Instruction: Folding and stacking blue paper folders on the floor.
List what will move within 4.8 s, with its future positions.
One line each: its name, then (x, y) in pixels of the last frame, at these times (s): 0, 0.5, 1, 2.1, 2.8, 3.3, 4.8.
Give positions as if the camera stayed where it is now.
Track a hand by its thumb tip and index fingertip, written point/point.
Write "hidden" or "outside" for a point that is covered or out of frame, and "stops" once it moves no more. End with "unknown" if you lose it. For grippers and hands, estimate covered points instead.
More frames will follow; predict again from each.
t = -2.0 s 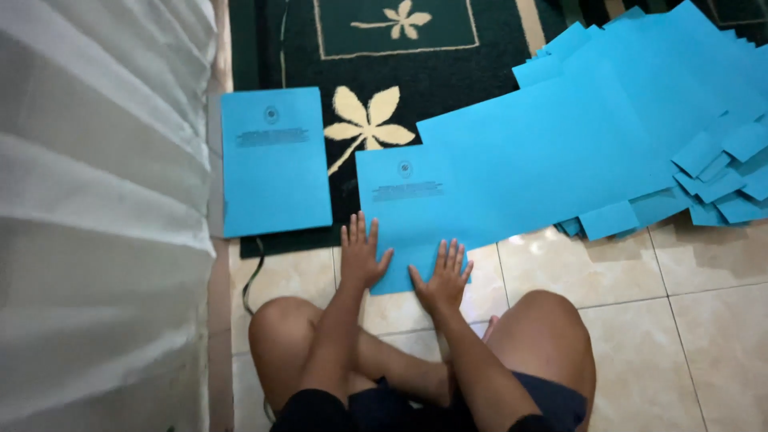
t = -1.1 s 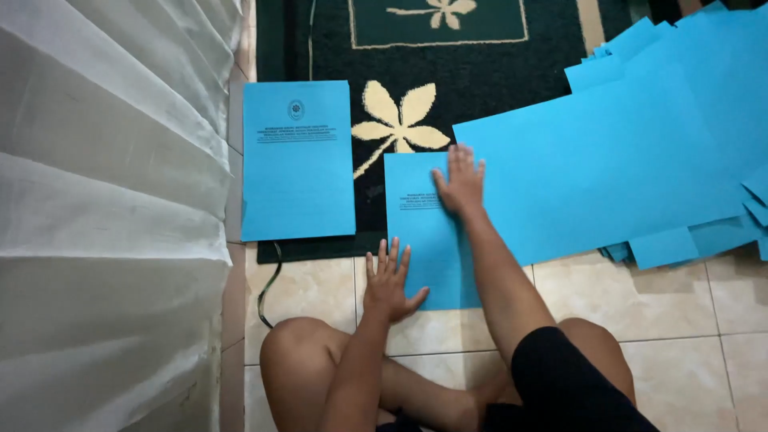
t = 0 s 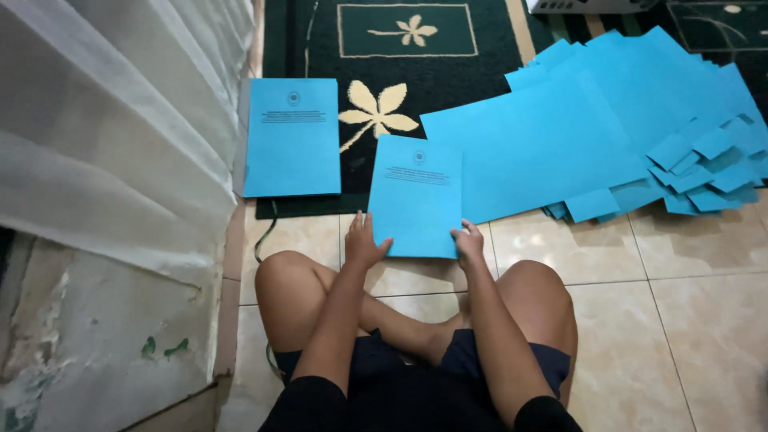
blue paper folder with printed cover: (416, 197) (414, 190) (295, 154) (279, 134) stops
blue paper folder with printed cover: (558, 142) (558, 142) (558, 142) (551, 160) (446, 167) (381, 176) (377, 173)
left hand: (393, 240)/(370, 213) (403, 240)/(404, 240) (300, 211)/(294, 219) (336, 220)/(331, 220) (411, 228)/(398, 242) (321, 213)/(316, 234) (420, 260)/(422, 239)
right hand: (453, 229)/(464, 219) (438, 233)/(444, 222) (441, 235)/(438, 236) (487, 218)/(487, 233) (407, 234)/(414, 238) (385, 253)/(388, 251) (422, 241)/(429, 217)

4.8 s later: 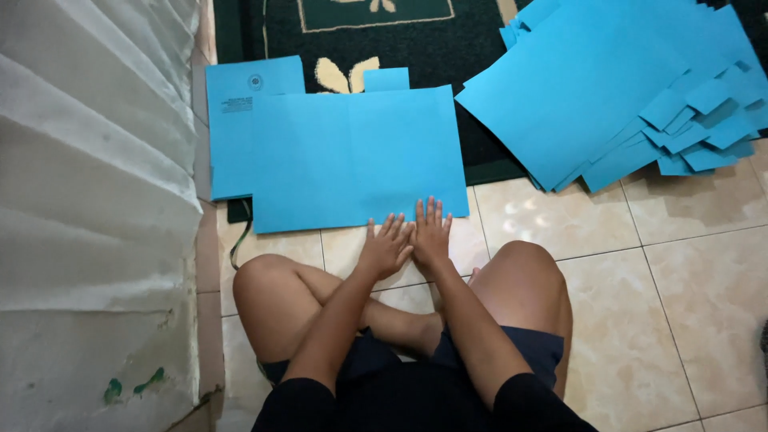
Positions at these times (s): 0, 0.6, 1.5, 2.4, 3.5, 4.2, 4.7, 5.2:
blue paper folder with printed cover: (358, 158) (356, 164) (335, 172) stops
left hand: (410, 248)/(411, 226) (392, 241)/(384, 217) (409, 234)/(396, 214) (440, 133)/(423, 113) (393, 218)/(389, 190) stops
right hand: (411, 227)/(417, 201) (394, 232)/(394, 213) (405, 222)/(429, 202) (408, 227)/(435, 206) (394, 205)/(417, 184) (384, 91)/(395, 92) (352, 117)/(369, 100) (329, 157)/(333, 145)

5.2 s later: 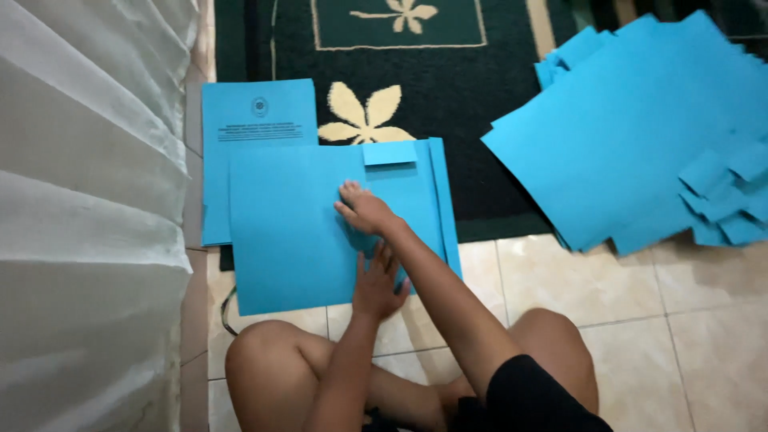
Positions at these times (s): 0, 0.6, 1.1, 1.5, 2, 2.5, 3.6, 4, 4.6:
blue paper folder with printed cover: (340, 224) (353, 232) (364, 228) (415, 234) (420, 230) (410, 217) stops
left hand: (406, 283)/(399, 253) (381, 277)/(374, 246) (277, 257)/(249, 254) (342, 235)/(367, 231) (416, 302)/(407, 280) (407, 292)/(389, 261) (406, 289)/(389, 257) (401, 283)/(387, 256) (395, 202)/(367, 178)
right hand: (336, 206)/(340, 187) (450, 276)/(462, 263) (461, 280)/(473, 275) (456, 280)/(470, 267) (469, 275)/(480, 262) (424, 249)/(449, 223) (416, 210)/(432, 183) (404, 282)/(422, 252) (400, 287)/(419, 255)

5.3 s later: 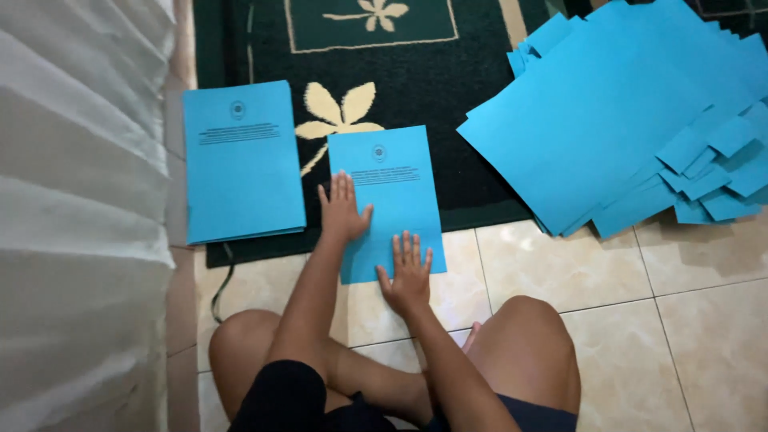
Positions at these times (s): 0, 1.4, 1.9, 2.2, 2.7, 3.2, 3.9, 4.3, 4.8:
blue paper folder with printed cover: (385, 202) (336, 184) (233, 160) (256, 162) (248, 161) (245, 158) (234, 140) stops
blue paper folder with printed cover: (594, 118) (594, 118) (594, 118) (594, 118) (586, 124) (536, 145) (382, 186) (334, 178) (341, 182)
left hand: (372, 207)/(348, 179) (331, 255)/(312, 240) (247, 227)/(235, 228) (254, 225)/(250, 226) (265, 219)/(279, 235) (264, 219)/(287, 228) (349, 252)/(348, 252) (310, 247)/(333, 260) (322, 255)/(350, 262)
right hand: (377, 268)/(394, 238) (410, 256)/(411, 253) (486, 220)/(490, 214) (492, 213)/(505, 202) (480, 207)/(506, 198) (432, 241)/(432, 223) (375, 265)/(367, 252) (441, 242)/(463, 228) (431, 241)/(449, 234)

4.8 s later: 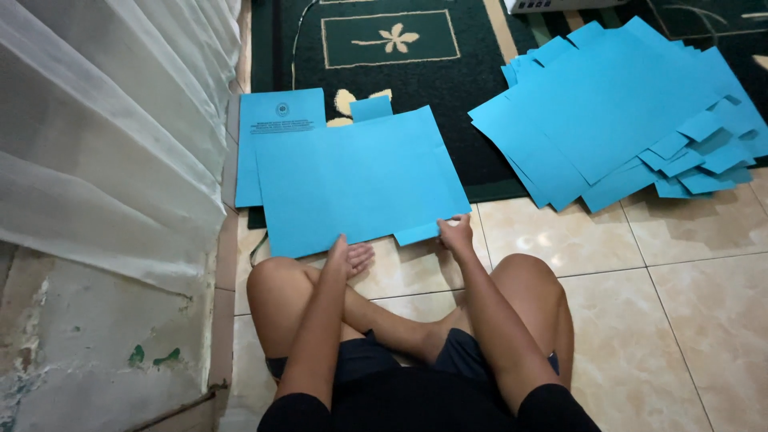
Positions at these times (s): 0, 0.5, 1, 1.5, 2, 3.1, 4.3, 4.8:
blue paper folder with printed cover: (358, 180) (350, 178) (348, 175) (356, 178) (346, 184) (352, 196) (344, 198) (345, 203)
left hand: (339, 235)/(363, 244) (406, 259)/(408, 233) (404, 252)/(401, 231) (394, 245)/(387, 228) (394, 245)/(386, 235) (443, 162)/(429, 143) (394, 229)/(382, 206) (397, 230)/(384, 205)
right hand: (436, 220)/(452, 219) (410, 227)/(413, 220) (412, 228)/(423, 209) (434, 214)/(454, 197) (414, 218)/(434, 206) (415, 231)/(440, 210) (410, 208)/(427, 192) (402, 142)/(416, 137)

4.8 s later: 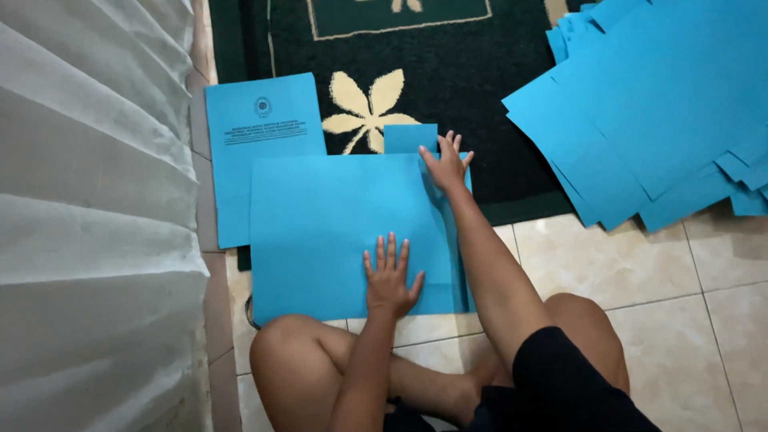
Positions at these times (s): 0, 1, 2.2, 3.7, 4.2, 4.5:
blue paper folder with printed cover: (358, 234) (361, 238) (374, 262) (445, 252) (436, 232) (436, 232)
left hand: (423, 276)/(406, 244) (423, 277)/(408, 245) (325, 290)/(283, 315) (428, 312)/(410, 278) (427, 308)/(405, 273) (427, 308)/(405, 273)
right hand: (422, 151)/(438, 139) (410, 171)/(440, 154) (465, 296)/(488, 279) (475, 273)/(493, 258) (444, 234)/(471, 211) (393, 182)/(427, 153)

